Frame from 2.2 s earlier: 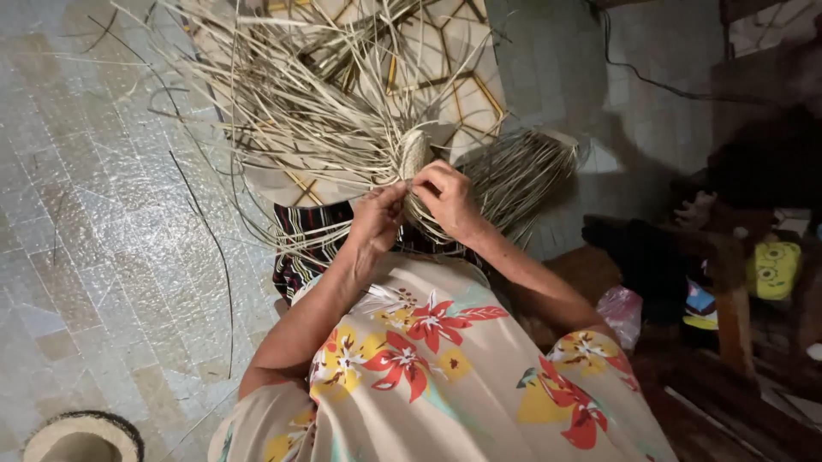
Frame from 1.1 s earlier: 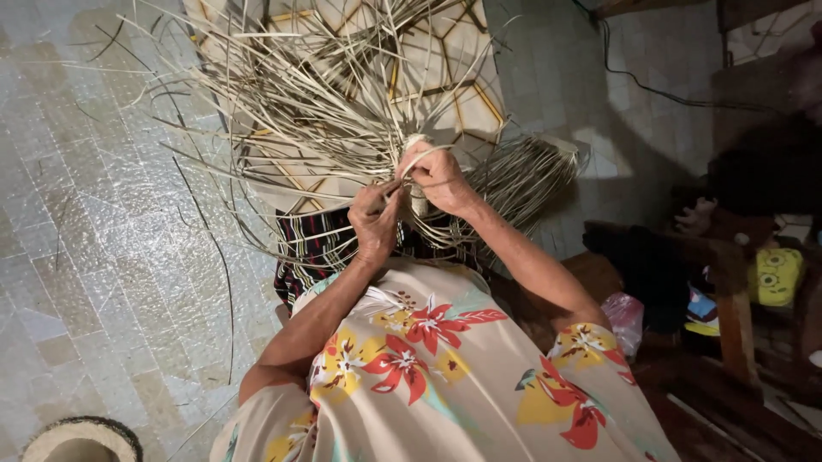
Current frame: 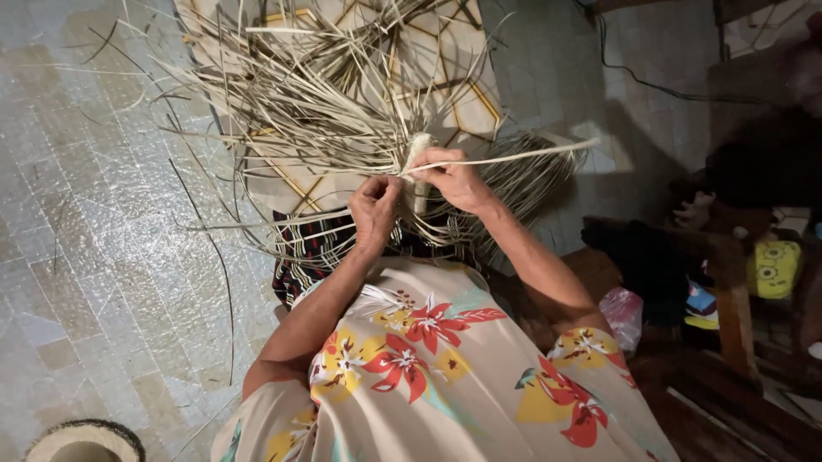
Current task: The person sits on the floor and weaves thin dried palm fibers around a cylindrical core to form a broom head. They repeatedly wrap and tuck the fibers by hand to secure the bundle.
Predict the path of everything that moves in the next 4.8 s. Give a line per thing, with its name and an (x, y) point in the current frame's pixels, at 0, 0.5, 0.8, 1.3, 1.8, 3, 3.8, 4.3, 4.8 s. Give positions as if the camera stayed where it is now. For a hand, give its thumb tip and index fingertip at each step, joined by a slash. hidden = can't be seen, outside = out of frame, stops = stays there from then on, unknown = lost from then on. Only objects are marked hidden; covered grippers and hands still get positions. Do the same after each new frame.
woven palm piece with long loose fibers: (416, 169) (417, 170) (414, 177) (409, 170) (406, 171) (368, 185) (365, 182) (351, 197) (355, 199)
left hand: (401, 182)/(401, 183) (411, 180)/(411, 190) (411, 181)/(409, 193) (387, 181)/(389, 189) (241, 173)/(200, 182) (355, 209)/(334, 179) (362, 229)/(333, 184) (346, 250)/(334, 200) (352, 254)/(332, 204)
right hand: (408, 173)/(407, 172) (402, 180)/(402, 184) (405, 161)/(394, 157) (406, 175)/(410, 168) (413, 188)/(416, 174) (421, 141)/(409, 130) (364, 150)/(384, 133) (374, 199)/(350, 122) (384, 206)/(371, 136)

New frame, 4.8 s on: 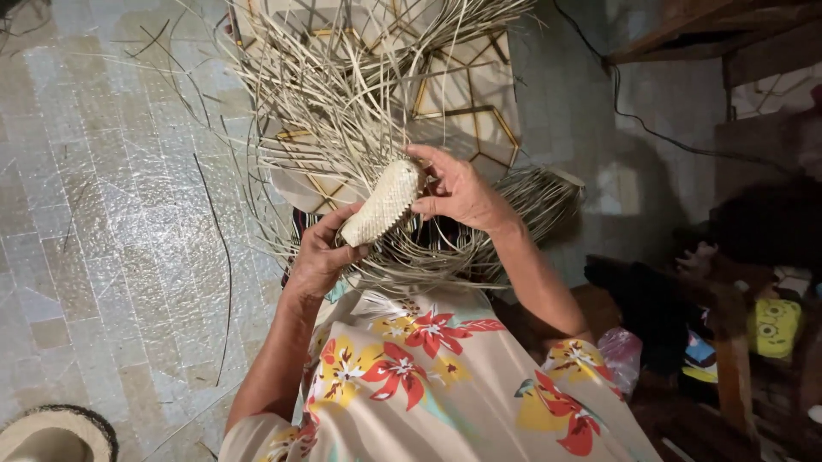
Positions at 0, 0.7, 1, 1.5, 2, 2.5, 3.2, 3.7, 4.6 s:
woven palm piece with long loose fibers: (383, 201) (386, 194) (391, 184) (387, 181) (431, 168) (425, 186) (440, 173) (435, 186) (475, 171)
left hand: (373, 253)/(359, 205) (381, 254)/(353, 190) (383, 232)/(351, 196) (377, 213)/(359, 197) (424, 220)/(396, 194) (405, 193)/(403, 210) (428, 215)/(431, 208) (431, 223)/(415, 202) (406, 282)/(409, 263)
right hand: (410, 210)/(406, 144) (416, 194)/(415, 149) (414, 179)/(419, 142) (444, 179)/(456, 164) (422, 176)/(448, 148) (426, 201)/(450, 164) (403, 195)/(455, 155) (443, 204)/(447, 167) (480, 138)/(476, 143)

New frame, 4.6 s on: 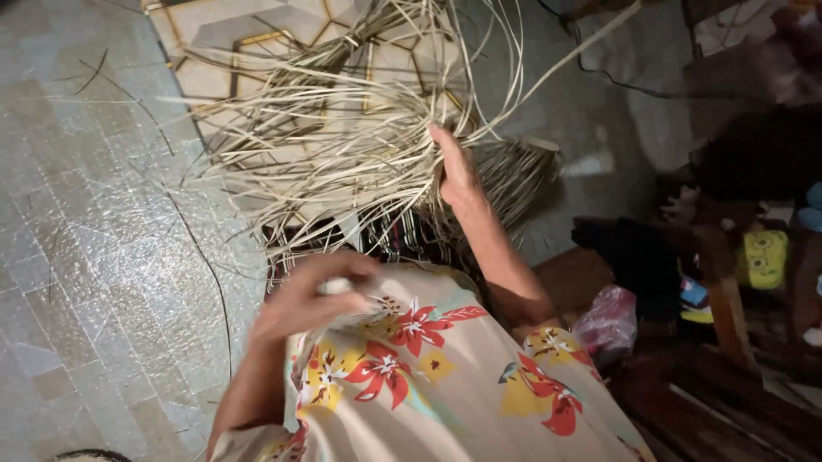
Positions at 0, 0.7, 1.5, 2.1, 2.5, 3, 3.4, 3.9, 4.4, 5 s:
woven palm piece with long loose fibers: (429, 160) (408, 164) (380, 166) (369, 168) (352, 182) (363, 184) (362, 187) (367, 185) (368, 184) (365, 194)
left hand: (368, 288)/(371, 267) outside (359, 179)/(359, 174) (355, 187)/(356, 185) (342, 203)/(341, 200) (354, 207)/(352, 203) (352, 215)/(350, 213) (355, 216)/(353, 216) (355, 219)/(353, 215) (353, 219)/(357, 228)
right hand: (425, 126)/(426, 131) (399, 141)/(401, 144) (386, 196)/(393, 184) (370, 205)/(381, 182) (352, 213)/(365, 208) (360, 221)/(367, 211) (358, 223)/(364, 229) (364, 221)/(366, 220) (363, 224)/(361, 221) (367, 83)/(336, 49)

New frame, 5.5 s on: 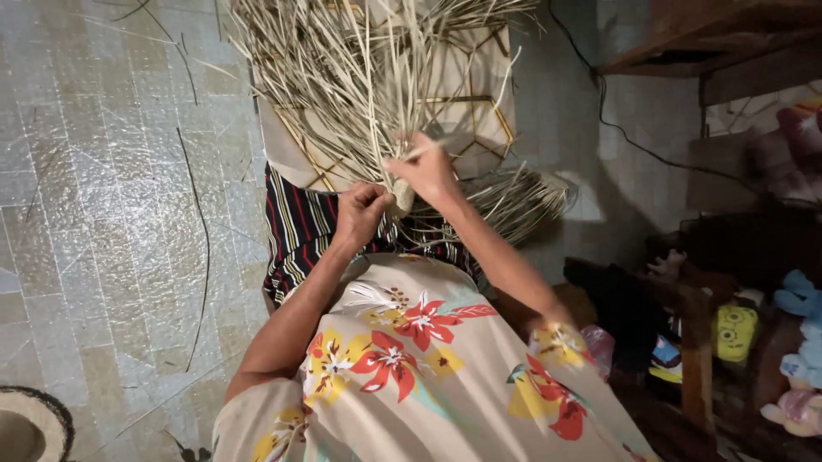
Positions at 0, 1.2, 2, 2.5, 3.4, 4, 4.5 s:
woven palm piece with long loose fibers: (405, 177) (410, 158) (411, 161) (414, 151) stops
left hand: (393, 197)/(393, 207) (394, 183)/(391, 183) (402, 180)/(397, 184) (402, 177)/(393, 181) (380, 173)/(384, 183) (400, 177)/(395, 178) (401, 184)/(398, 185)
right hand: (389, 162)/(396, 162) (397, 184)/(394, 175) (494, 173)/(541, 141) (404, 182)/(395, 170) (381, 202)/(376, 195) (408, 196)/(417, 189) (404, 187)/(405, 185)

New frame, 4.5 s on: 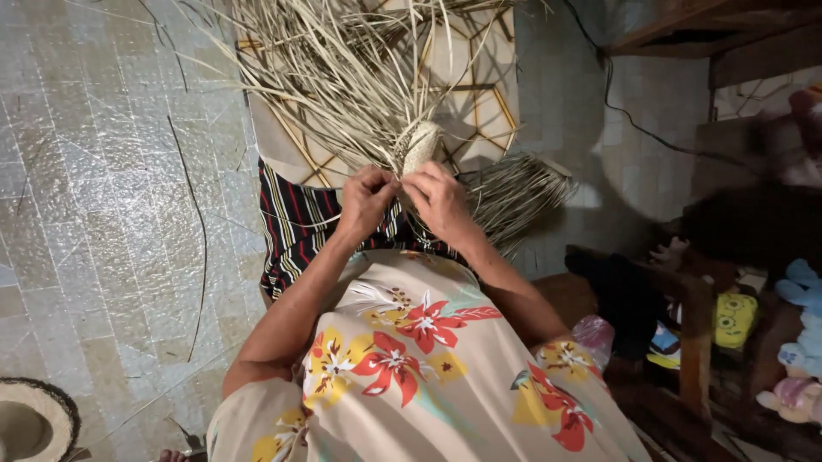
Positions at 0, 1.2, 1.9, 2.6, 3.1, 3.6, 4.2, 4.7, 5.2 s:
left hand: (400, 185)/(398, 185) (405, 181)/(404, 192) (412, 184)/(411, 183) (409, 190)/(411, 189) (406, 185)/(407, 189) (400, 176)/(403, 184) (411, 176)/(410, 184) stops
right hand: (403, 188)/(405, 186) (399, 180)/(404, 184) (417, 195)/(419, 205) (417, 181)/(403, 175) (411, 172)/(400, 159) (407, 188)/(414, 183) (442, 147)/(448, 136) (415, 174)/(402, 165) (409, 173)/(413, 169)

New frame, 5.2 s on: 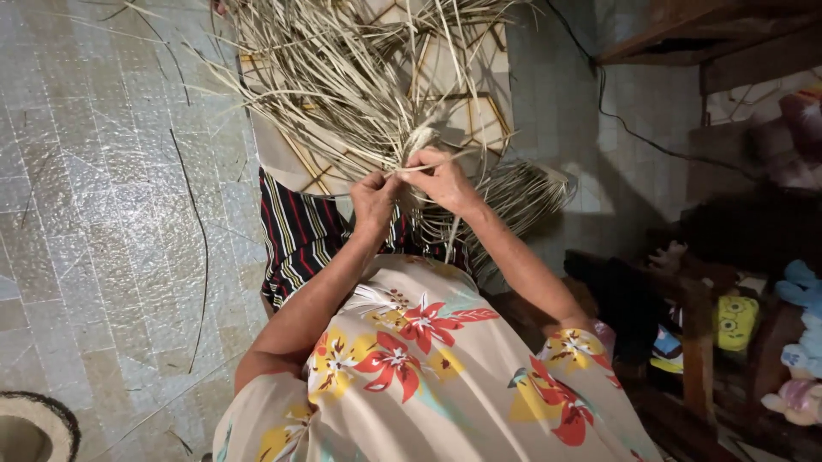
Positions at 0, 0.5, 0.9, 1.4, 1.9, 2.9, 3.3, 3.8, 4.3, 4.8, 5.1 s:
left hand: (409, 176)/(401, 189) (396, 160)/(401, 182) (393, 211)/(392, 226) (397, 191)/(392, 191) (396, 198)/(392, 199) (395, 191)/(397, 194) (391, 192)/(395, 195) (403, 194)/(397, 199) (404, 196)/(401, 201) (401, 191)/(400, 195) (407, 187)/(403, 194)
right hand: (406, 178)/(409, 174) (403, 180)/(397, 134) (411, 206)/(412, 202) (404, 205)/(405, 214) (402, 195)/(397, 193) (396, 190)/(396, 175) (400, 210)/(406, 206) (408, 202)/(414, 213) (402, 175)/(398, 179) (401, 186)/(405, 176) (410, 196)/(415, 188)

